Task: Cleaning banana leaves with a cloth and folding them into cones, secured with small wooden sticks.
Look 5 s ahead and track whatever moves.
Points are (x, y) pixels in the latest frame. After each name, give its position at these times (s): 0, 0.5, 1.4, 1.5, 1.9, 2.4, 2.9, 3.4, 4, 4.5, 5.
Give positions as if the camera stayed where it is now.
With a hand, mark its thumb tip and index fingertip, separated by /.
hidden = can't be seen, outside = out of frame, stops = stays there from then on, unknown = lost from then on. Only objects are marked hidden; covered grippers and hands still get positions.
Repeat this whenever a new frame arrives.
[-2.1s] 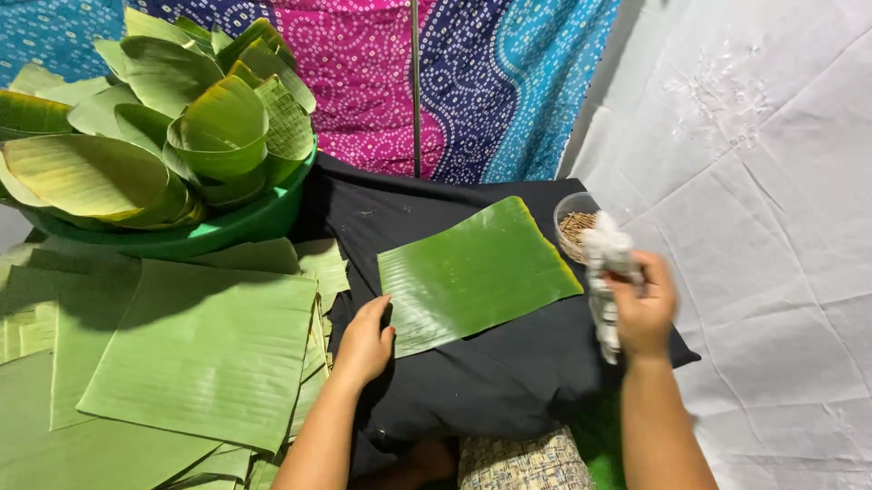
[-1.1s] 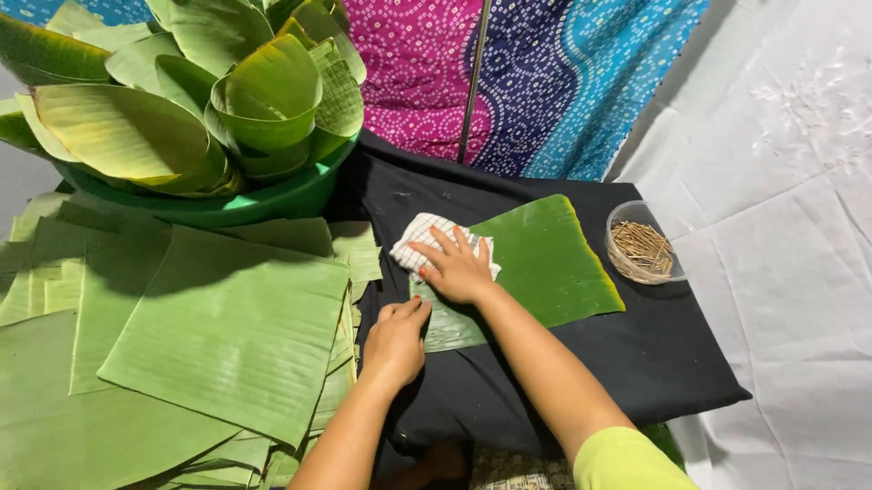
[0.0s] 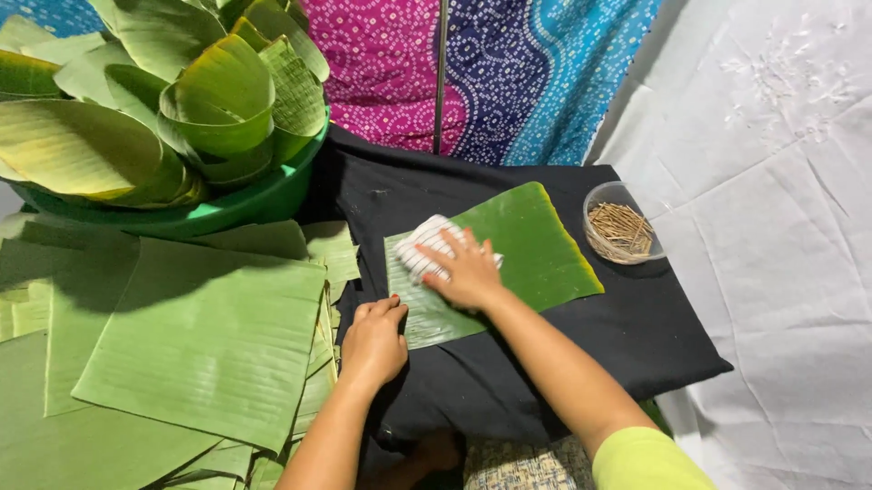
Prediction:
white checked cloth: (436, 248) (526, 215) (517, 269) (538, 271) (599, 283) (630, 296) (625, 298) (646, 321) stops
glossy banana leaf with yellow edge: (490, 264) (490, 264) (490, 264) (490, 264) (490, 264) (492, 268) (498, 281) (497, 302) (472, 384) (452, 342) (456, 306)
left hand: (396, 339)/(402, 311) (393, 332)/(388, 280) (391, 341)/(391, 286) (394, 340)/(394, 293) (422, 360)/(409, 318) (413, 342)/(415, 328) (383, 310)/(394, 305) (352, 307)/(365, 301) (396, 313)/(379, 286) (398, 325)/(387, 281) (380, 306)/(365, 291)
right hand: (423, 276)/(420, 250) (522, 227)/(519, 213) (502, 291)/(502, 261) (522, 287)/(524, 259) (594, 304)/(587, 276) (623, 316)/(617, 289) (619, 317)/(617, 284) (598, 288)/(614, 257) (557, 297)/(565, 268) (557, 312)/(548, 294) (570, 288)/(574, 264)

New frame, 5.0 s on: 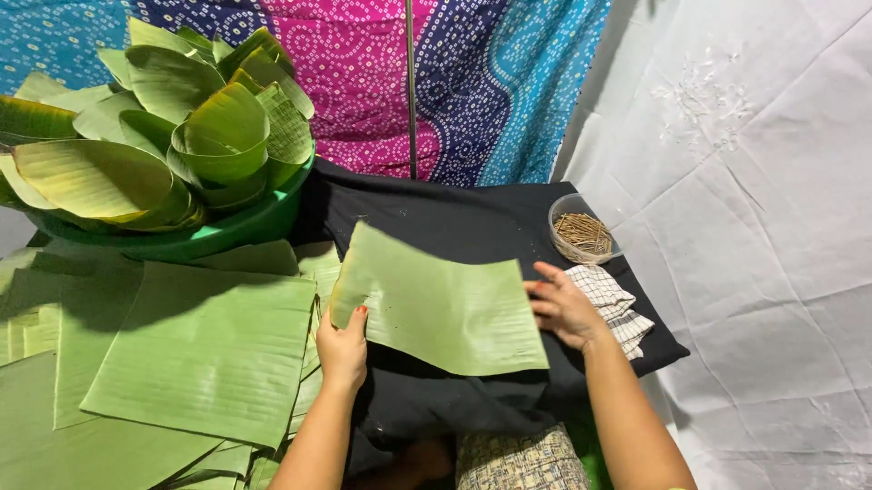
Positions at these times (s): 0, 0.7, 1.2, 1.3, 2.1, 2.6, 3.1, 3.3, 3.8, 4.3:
glossy banana leaf with yellow edge: (436, 306) (452, 283) (453, 282) (456, 280) (471, 270) (442, 305) (441, 290) (424, 271) (443, 270) (475, 318)
left hand: (368, 309)/(354, 298) (379, 330)/(363, 303) (390, 325)/(369, 301) (401, 320)/(380, 295) (441, 288)/(419, 234) (397, 292)/(429, 248) (403, 277)/(383, 238) (369, 254)/(360, 220) (412, 302)/(423, 243) (438, 363)/(454, 345)
right hand: (535, 285)/(539, 265) (542, 269)/(527, 254) (493, 296)/(490, 275) (494, 295)/(490, 273) (495, 270)/(489, 270) (447, 274)/(436, 283) (457, 262)/(465, 242) (441, 274)/(446, 262) (431, 298)/(432, 287) (485, 308)/(483, 302)

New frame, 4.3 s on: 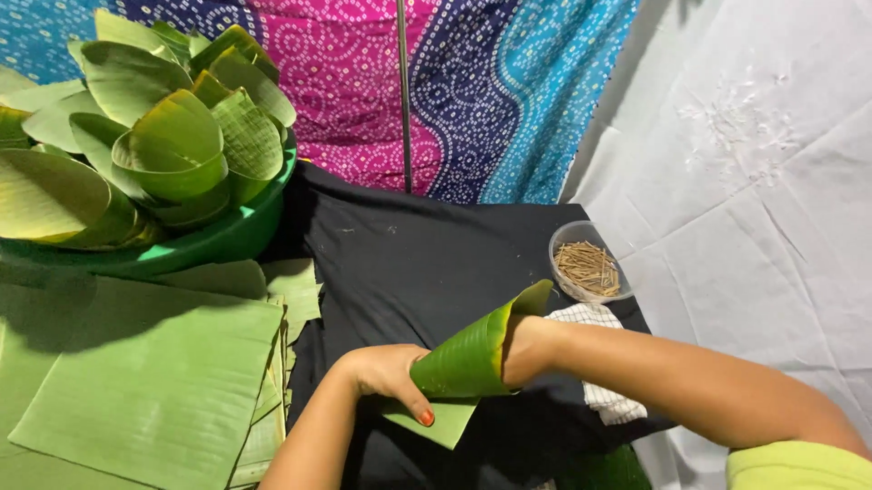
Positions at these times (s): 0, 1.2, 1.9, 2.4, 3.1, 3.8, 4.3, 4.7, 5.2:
glossy banana leaf with yellow edge: (470, 362) (453, 277) (483, 271) (459, 264) (428, 320) (436, 309) (521, 248) (516, 256) (513, 256)
left hand: (421, 422)/(442, 399) (440, 339)/(450, 288) (469, 331)/(448, 280) (449, 317)/(438, 280) (436, 354)/(424, 343) (440, 328)/(423, 331) (528, 263)/(508, 259) (524, 271)/(506, 274) (523, 272)/(507, 273)
right hand: (480, 357)/(479, 350) (483, 301)/(523, 235) (460, 319)/(514, 257) (455, 321)/(462, 284) (463, 354)/(445, 323) (615, 264)/(612, 246) (606, 273)/(597, 273) (592, 276)/(591, 273) (593, 261)/(590, 263)

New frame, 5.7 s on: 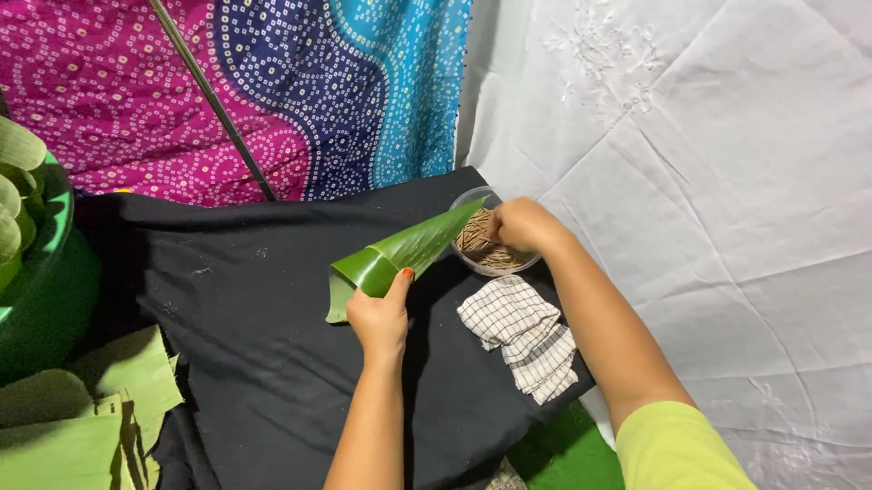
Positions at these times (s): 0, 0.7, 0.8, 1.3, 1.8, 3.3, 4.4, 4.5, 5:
glossy banana leaf with yellow edge: (395, 255) (399, 255) (398, 256) (398, 254) (378, 255) (372, 256) (382, 244) stops
small wooden stick: hidden hidden hidden hidden (408, 254) (397, 271) (387, 274) stops
left hand: (409, 273)/(394, 274) (411, 274)/(396, 274) (412, 272)/(396, 273) (408, 274)/(393, 274) (393, 271)/(378, 271) (399, 270)/(380, 279) (381, 272)/(368, 263) stops
right hand: (505, 235)/(497, 238) (482, 220)/(488, 226) (480, 221)/(488, 226) (496, 214)/(495, 216) (415, 254)/(413, 247) (410, 275)/(404, 274) (395, 266)/(392, 272) (395, 267)/(392, 272) (392, 260)/(387, 269)

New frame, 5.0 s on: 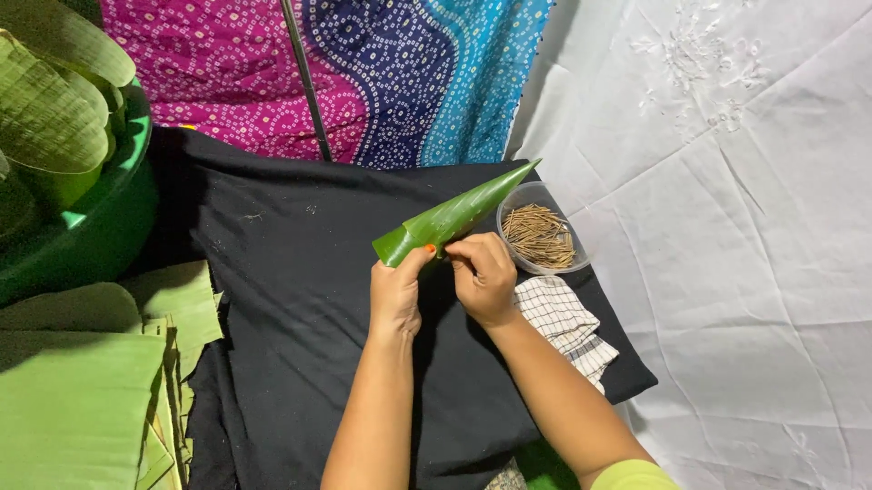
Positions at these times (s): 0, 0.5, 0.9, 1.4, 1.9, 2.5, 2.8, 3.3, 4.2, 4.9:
glossy banana leaf with yellow edge: (441, 223) (439, 223) (432, 224) (421, 231) (388, 245) (384, 204) (341, 216) (397, 200) (401, 225) outside
small wooden stick: (443, 253) (441, 253) (438, 252) (438, 252) (427, 254) (414, 258) hidden hidden hidden hidden
left hand: (438, 250)/(424, 239) (438, 251)/(426, 240) (432, 247)/(419, 239) (427, 248)/(422, 250) (391, 251)/(389, 265) (363, 229)/(276, 225) (436, 256)/(368, 215) (462, 267)/(438, 240) (353, 293)/(367, 302) (124, 273)/(129, 240)
right hand: (451, 243)/(447, 251) (452, 241)/(444, 253) (444, 245)/(451, 260) (445, 247)/(470, 262) (460, 267)/(455, 233) (439, 282)/(440, 246) (411, 304)/(404, 277) (430, 288)/(424, 276) (449, 224)/(405, 180) (223, 31)/(223, 19)

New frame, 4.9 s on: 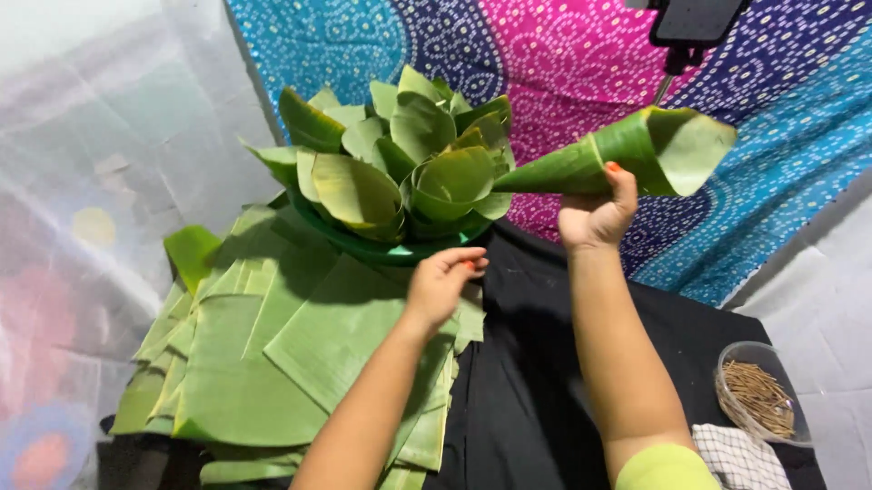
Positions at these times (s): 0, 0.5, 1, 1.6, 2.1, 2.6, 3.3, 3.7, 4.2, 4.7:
white checked cloth: (740, 460) (740, 460) (740, 460) (740, 460) (740, 460) (740, 460) (740, 460) (739, 456) (560, 398) (553, 401)
glossy banana leaf with yellow edge: (627, 157) (518, 159) (510, 172) (501, 184) stops
pale square banana leaf: (357, 347) (357, 347) (357, 347) (357, 347) (377, 334) (434, 348) (596, 387) stops
left hand: (470, 268)/(482, 251) (482, 253)/(465, 210) (472, 252)/(455, 207) (347, 289)/(345, 267) (317, 347)/(288, 315) (351, 382)/(351, 352) (525, 415)/(522, 391) (529, 425)/(529, 412) (534, 448)/(528, 436) (543, 455)/(530, 430)
right hand: (614, 166)/(611, 159) (472, 187)/(480, 179) (490, 193)/(515, 175) (486, 237)/(503, 226) (454, 345)/(466, 312) (491, 411)/(487, 369) (679, 456)/(683, 422) (733, 479)/(739, 454) (570, 422)/(554, 392) (541, 426)/(529, 402)

